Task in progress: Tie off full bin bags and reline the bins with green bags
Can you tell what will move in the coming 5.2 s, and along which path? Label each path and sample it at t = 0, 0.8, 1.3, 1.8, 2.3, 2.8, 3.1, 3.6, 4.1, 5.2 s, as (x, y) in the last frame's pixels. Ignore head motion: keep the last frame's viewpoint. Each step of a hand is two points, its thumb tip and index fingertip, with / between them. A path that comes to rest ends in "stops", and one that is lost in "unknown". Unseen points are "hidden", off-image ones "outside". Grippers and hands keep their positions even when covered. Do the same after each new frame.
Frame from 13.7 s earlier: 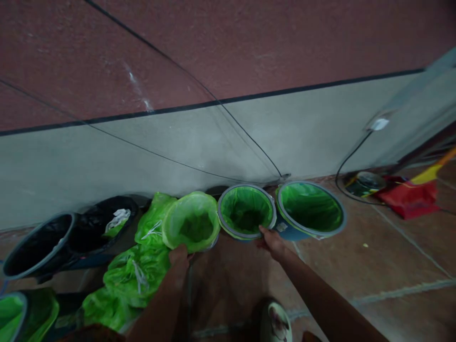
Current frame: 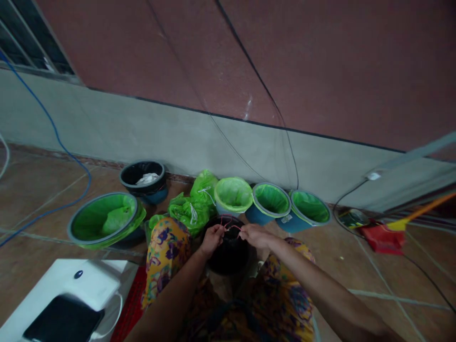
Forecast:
right hand: (239, 239)/(241, 246) (230, 232)/(236, 238) (234, 223)/(231, 222) (238, 243)/(235, 246) (229, 239)/(224, 242) (233, 229)/(230, 230) (242, 224)/(238, 227) (246, 232)/(243, 233) (238, 232)/(235, 226) (241, 228)/(238, 226)

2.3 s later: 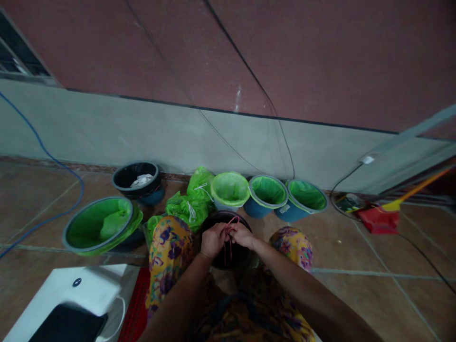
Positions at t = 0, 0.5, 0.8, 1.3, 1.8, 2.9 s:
left hand: (225, 232)/(230, 231) (223, 230)/(228, 229) (221, 229)/(225, 229) (206, 227)/(208, 227) (220, 217)/(224, 226) (231, 226)/(232, 230)
right hand: (227, 234)/(222, 237) (230, 223)/(227, 225) (238, 218)/(235, 221) (243, 225)/(241, 226) (235, 226)/(232, 220) (237, 222)/(235, 220)

